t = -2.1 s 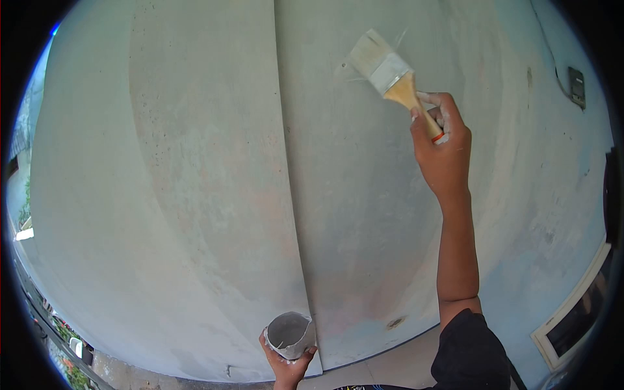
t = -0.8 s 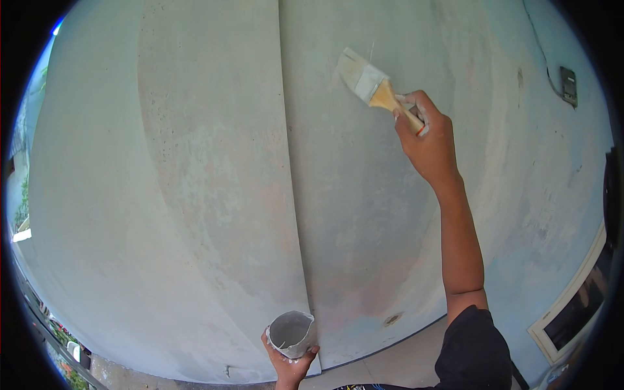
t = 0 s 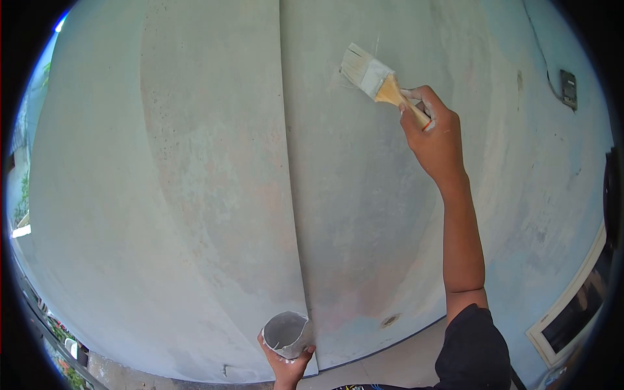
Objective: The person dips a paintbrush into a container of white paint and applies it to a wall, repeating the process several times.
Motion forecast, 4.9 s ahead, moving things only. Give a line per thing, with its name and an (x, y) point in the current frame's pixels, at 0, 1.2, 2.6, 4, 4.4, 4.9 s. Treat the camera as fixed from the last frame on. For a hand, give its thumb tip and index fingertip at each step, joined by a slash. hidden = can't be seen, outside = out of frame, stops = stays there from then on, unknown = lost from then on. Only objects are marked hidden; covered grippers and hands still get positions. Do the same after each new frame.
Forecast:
wooden paintbrush with orange tip: (386, 87) (383, 84) (392, 78) (493, 242) (491, 237) (460, 225)
small paint-covered container: (287, 334) (286, 331) (290, 333) (423, 287) (443, 284) (401, 319)
left hand: (315, 347)/(273, 326) (312, 343)/(269, 323) (318, 345)/(274, 325) (436, 299)/(408, 279) (458, 293)/(428, 280) (422, 324)/(384, 318)
right hand: (402, 108)/(406, 101) (403, 104)/(406, 96) (406, 103)/(409, 94) (494, 260)/(494, 257) (500, 244)/(495, 242) (477, 231)/(467, 227)

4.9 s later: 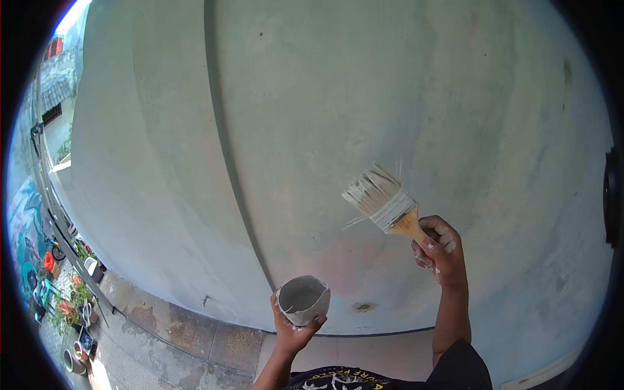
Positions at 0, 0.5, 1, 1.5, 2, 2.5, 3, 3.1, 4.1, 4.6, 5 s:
wooden paintbrush with orange tip: (403, 220) (524, 74) outside (462, 197) (466, 158) (465, 113) hidden outside outside outside (236, 180)
small paint-covered container: (303, 300) (278, 291) (342, 287) (346, 289) (313, 283) (333, 274) (303, 280) (297, 281) (208, 286) stops
left hand: (324, 319)/(288, 290) (290, 311)/(268, 278) (358, 307)/(332, 272) (360, 311)/(336, 272) (331, 297)/(303, 271) (347, 295)/(323, 260) (319, 299)/(296, 269) (312, 299)/(288, 269) (218, 310)/(201, 270) (218, 311)/(207, 272) (216, 314)/(202, 274)
right hand: (425, 238)/(417, 228) (536, 106)/(540, 87) outside (480, 183)/(472, 173) unknown

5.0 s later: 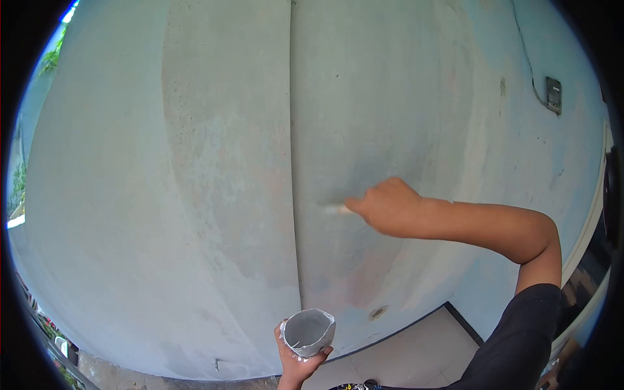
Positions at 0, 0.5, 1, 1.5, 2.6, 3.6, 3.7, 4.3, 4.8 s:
wooden paintbrush with orange tip: (343, 209) (351, 235) (356, 256) hidden (386, 324) (469, 275) (468, 277) (492, 240) (521, 257)
small paint-covered container: (308, 331) (303, 334) (306, 331) (307, 330) (321, 328) (454, 294) (455, 295) (467, 285) (480, 280)
left hand: (331, 349)/(289, 322) (328, 348)/(283, 323) (330, 345)/(284, 320) (332, 344)/(284, 321) (342, 342)/(306, 322) (468, 299)/(443, 291) (468, 303)/(446, 292) (477, 294)/(457, 280) (488, 291)/(471, 272)
right hand: (371, 199)/(362, 195) outside (376, 247)/(368, 241) (400, 2)/outside (393, 336)/(394, 339) (478, 279)/(474, 280) (476, 279)/(472, 280) (508, 233)/(498, 233) (529, 262)/(527, 249)

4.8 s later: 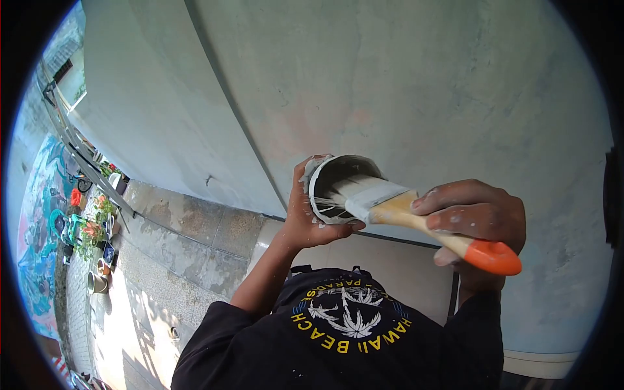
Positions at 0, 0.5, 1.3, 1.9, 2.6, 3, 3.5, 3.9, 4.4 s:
wooden paintbrush with orange tip: (400, 211) (380, 195) (401, 190) (412, 177) (372, 122) (350, 121) (357, 122) (398, 145) (439, 163)
small paint-covered container: (343, 189) (340, 189) (342, 180) (354, 173) (341, 133) (336, 128) (345, 130) (374, 146) (402, 161)
left hand: (359, 228)/(322, 156) (358, 230)/(327, 158) (356, 220)/(331, 149) (365, 212)/(346, 145) (347, 170)/(334, 106) (342, 162)/(330, 96) (351, 161)/(333, 102) (381, 174)/(358, 115) (401, 185)/(384, 129)
right hand: (422, 258)/(442, 215) (394, 232)/(406, 217) (428, 222)/(440, 205) (436, 205)/(446, 191) (394, 147)/(399, 131) (360, 151)/(367, 135) (359, 155)/(370, 137) (395, 180)/(412, 153) (431, 191)/(445, 174)

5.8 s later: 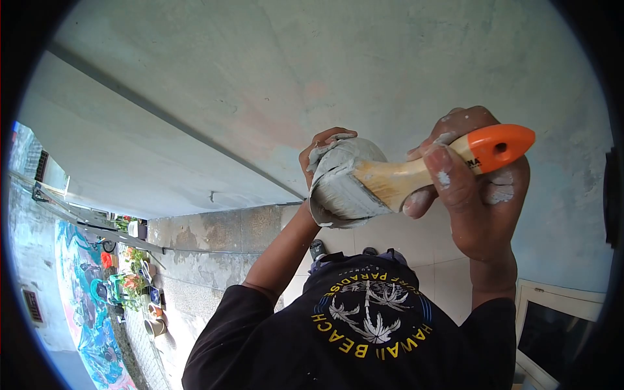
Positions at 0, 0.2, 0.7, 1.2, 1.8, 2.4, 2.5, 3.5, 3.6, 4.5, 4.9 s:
wooden paintbrush with orange tip: (405, 178) (400, 189) (414, 190) (450, 208) (426, 198) (439, 195) (434, 188) (268, 10) outside hidden outside
small paint-covered container: (346, 181) (352, 182) (353, 183) (362, 181) (354, 185) (359, 179) (362, 178) (239, 180) (227, 178) (212, 174) (220, 170)
left hand: (344, 167)/(330, 135) (351, 162)/(338, 142) (368, 178)/(341, 146) (394, 203)/(334, 148) (399, 198)/(340, 146) (386, 201)/(343, 150) (387, 202)/(340, 151) (266, 186)/(224, 177) (253, 183)/(214, 174) (230, 180)/(205, 171) (235, 176)/(211, 166)
right hand: (438, 152)/(434, 149) (425, 180)/(432, 167) (444, 174)/(442, 162) (476, 201)/(511, 190) (440, 193)/(464, 183) (485, 185)/(486, 183) (488, 175)/(488, 174) (303, 33)/(287, 7) (265, 13)/outside unknown

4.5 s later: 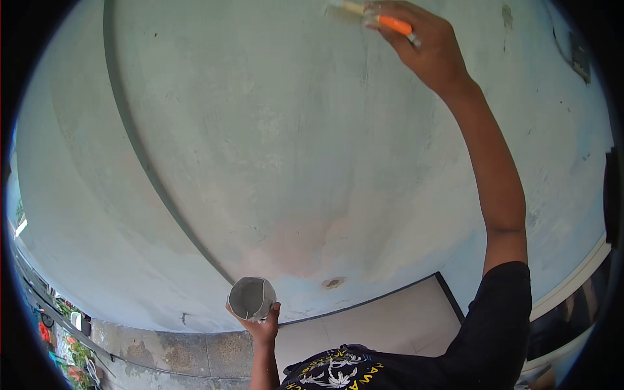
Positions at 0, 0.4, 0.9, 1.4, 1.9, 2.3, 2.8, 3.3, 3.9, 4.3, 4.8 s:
wooden paintbrush with orange tip: (363, 12) (355, 150) (356, 116) (351, 14) (343, 226) outside (353, 208) (352, 188) (351, 161) (342, 165) (331, 170)
small paint-covered container: (252, 298) (257, 295) (257, 296) (264, 293) (263, 296) (264, 297) (264, 294) (268, 288) (271, 292) (263, 292) (265, 293)
left hand: (275, 305)/(239, 295) (278, 301)/(243, 290) (282, 302)/(246, 289) (286, 301)/(256, 286) (284, 305)/(255, 290) (283, 305)/(254, 290) (284, 301)/(256, 286) (291, 298)/(258, 284) (295, 305)/(257, 286) (289, 301)/(249, 285) (289, 303)/(252, 287)
right hand: (379, 36)/(366, 17) (362, 177)/(360, 173) (366, 121)/(360, 111) (361, 48)/(357, 37) (352, 235)/(349, 233) (399, 5)/outside (365, 227)/(363, 222) outside (362, 167)/(354, 161) outside (342, 202)/(338, 199)

